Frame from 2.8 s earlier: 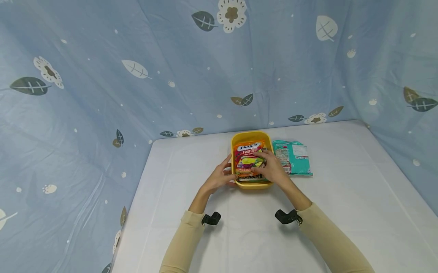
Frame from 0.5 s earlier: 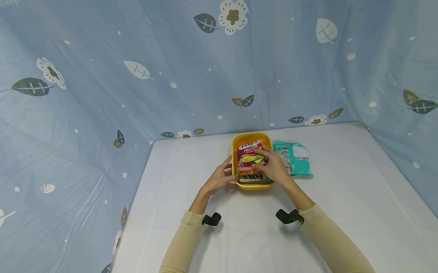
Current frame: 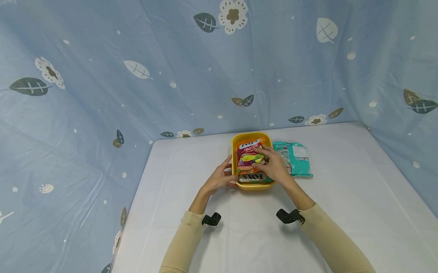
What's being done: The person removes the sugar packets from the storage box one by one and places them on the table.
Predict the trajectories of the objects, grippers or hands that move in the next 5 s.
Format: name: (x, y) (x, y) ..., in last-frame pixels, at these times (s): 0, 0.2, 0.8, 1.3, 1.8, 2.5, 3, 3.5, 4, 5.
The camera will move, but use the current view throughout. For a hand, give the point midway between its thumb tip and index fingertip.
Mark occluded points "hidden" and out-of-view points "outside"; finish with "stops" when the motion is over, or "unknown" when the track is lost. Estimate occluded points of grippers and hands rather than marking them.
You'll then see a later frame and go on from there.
orange Fox's Fruits candy packet: (252, 155) (252, 154) (253, 152) (254, 151) (257, 149) (259, 148) (262, 147) (266, 147) (269, 147) (274, 146)
right hand: (253, 157) (253, 157) (255, 155) (256, 153) (259, 151) (262, 150) (265, 149) (269, 149) (272, 149) (277, 148)

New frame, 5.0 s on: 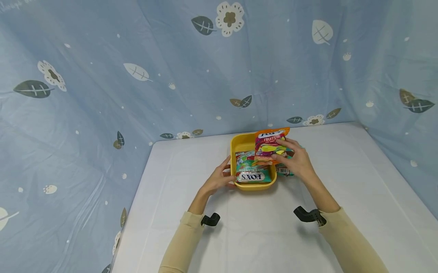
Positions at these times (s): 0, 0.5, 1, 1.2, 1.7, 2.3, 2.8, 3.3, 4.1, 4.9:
orange Fox's Fruits candy packet: (271, 146) (274, 146) (278, 146) (279, 146) (283, 145) (289, 146) (292, 146) (295, 147) (303, 147) (308, 149)
right hand: (275, 148) (278, 147) (281, 147) (282, 147) (286, 147) (292, 147) (296, 147) (300, 147) (308, 148) (315, 149)

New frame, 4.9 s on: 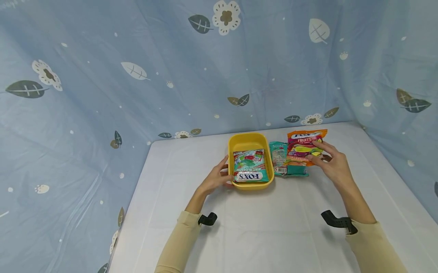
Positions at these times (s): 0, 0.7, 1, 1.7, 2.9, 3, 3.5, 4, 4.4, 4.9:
orange Fox's Fruits candy packet: (305, 148) (309, 149) (311, 150) (316, 151) (323, 154) (323, 154) (322, 156) stops
right hand: (312, 148) (316, 148) (318, 149) (324, 150) (331, 153) (331, 153) (331, 155) stops

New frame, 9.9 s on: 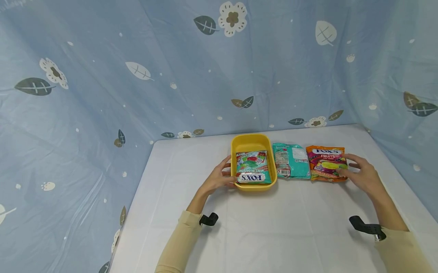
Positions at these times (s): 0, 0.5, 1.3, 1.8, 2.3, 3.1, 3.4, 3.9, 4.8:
right hand: (342, 162) (337, 158) (322, 159) (315, 157) (306, 156) (293, 154) (288, 154) (282, 154) (274, 155)

